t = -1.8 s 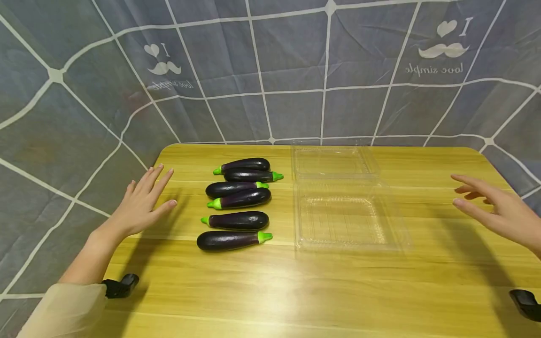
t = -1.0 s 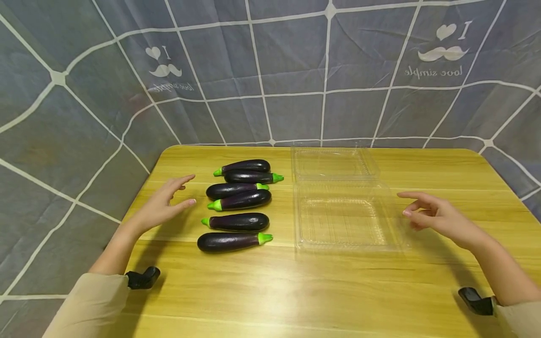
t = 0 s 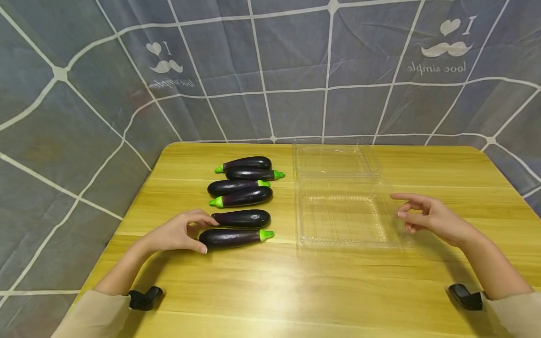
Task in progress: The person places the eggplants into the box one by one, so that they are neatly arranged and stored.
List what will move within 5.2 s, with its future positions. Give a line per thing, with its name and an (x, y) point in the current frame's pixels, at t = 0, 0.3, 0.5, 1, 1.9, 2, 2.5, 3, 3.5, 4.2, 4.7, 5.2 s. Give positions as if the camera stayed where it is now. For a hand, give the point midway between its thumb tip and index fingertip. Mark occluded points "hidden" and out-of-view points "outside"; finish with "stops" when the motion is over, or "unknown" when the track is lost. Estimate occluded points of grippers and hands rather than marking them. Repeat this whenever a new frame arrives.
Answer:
dark purple eggplant with green stem: (234, 238) (234, 238) (234, 238) (234, 242) (238, 230) (238, 228) (244, 215) (258, 205) (293, 198) (332, 198) (342, 198) (344, 199)
left hand: (210, 237) (213, 242) (213, 243) (212, 243) (212, 232) (212, 229) (219, 217) (235, 208) (271, 199) (312, 198) (328, 200) (328, 200)

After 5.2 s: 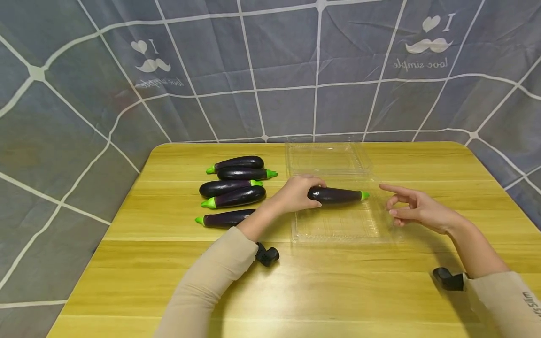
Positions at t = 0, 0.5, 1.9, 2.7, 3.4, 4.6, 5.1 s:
left hand: (321, 196) (319, 198) (281, 190) (210, 212) (205, 218) stops

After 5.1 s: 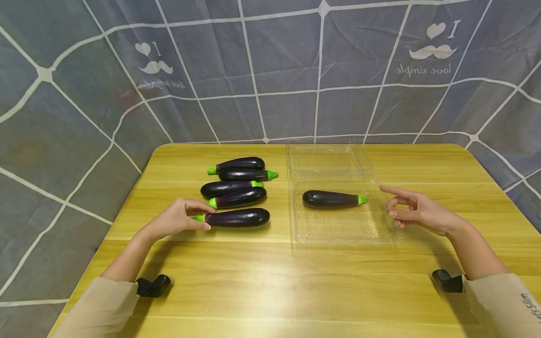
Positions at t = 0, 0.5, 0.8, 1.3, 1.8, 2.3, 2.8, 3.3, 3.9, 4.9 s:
dark purple eggplant with green stem: (234, 219) (241, 205) (250, 203) (266, 197) (288, 195) (315, 201) (332, 205) (340, 211) (342, 210) (343, 214)
left hand: (210, 221) (215, 211) (225, 208) (240, 203) (262, 200) (290, 202) (308, 205) (320, 211) (323, 213) (323, 215)

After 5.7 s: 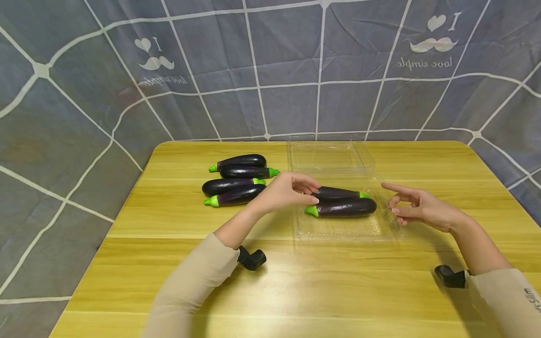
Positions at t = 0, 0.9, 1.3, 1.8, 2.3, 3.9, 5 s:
dark purple eggplant with green stem: (238, 195) (238, 195) (238, 195) (238, 195) (238, 195) (245, 196) (251, 187)
left hand: (315, 195) (226, 195) (210, 197) (206, 201) (207, 203) (220, 204) (223, 197)

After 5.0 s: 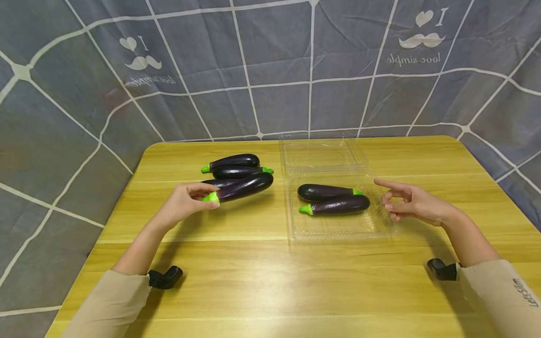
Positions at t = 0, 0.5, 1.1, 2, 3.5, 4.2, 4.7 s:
dark purple eggplant with green stem: (242, 189) (256, 188) (274, 192) (303, 204) (343, 218) (347, 221) (345, 223)
left hand: (216, 198) (229, 197) (246, 200) (276, 207) (320, 219) (323, 226) (322, 223)

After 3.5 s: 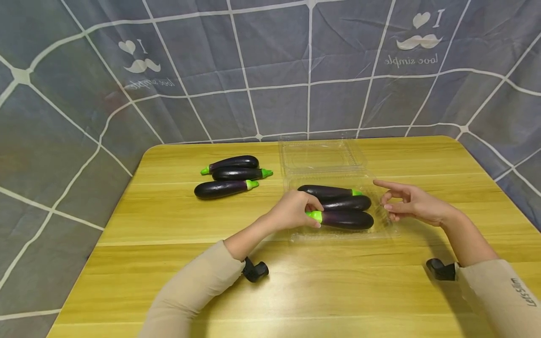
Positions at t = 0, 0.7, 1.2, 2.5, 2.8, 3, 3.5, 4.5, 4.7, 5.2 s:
left hand: (319, 220) (322, 227) (321, 224) (239, 197) (216, 192) (209, 190) (205, 188) stops

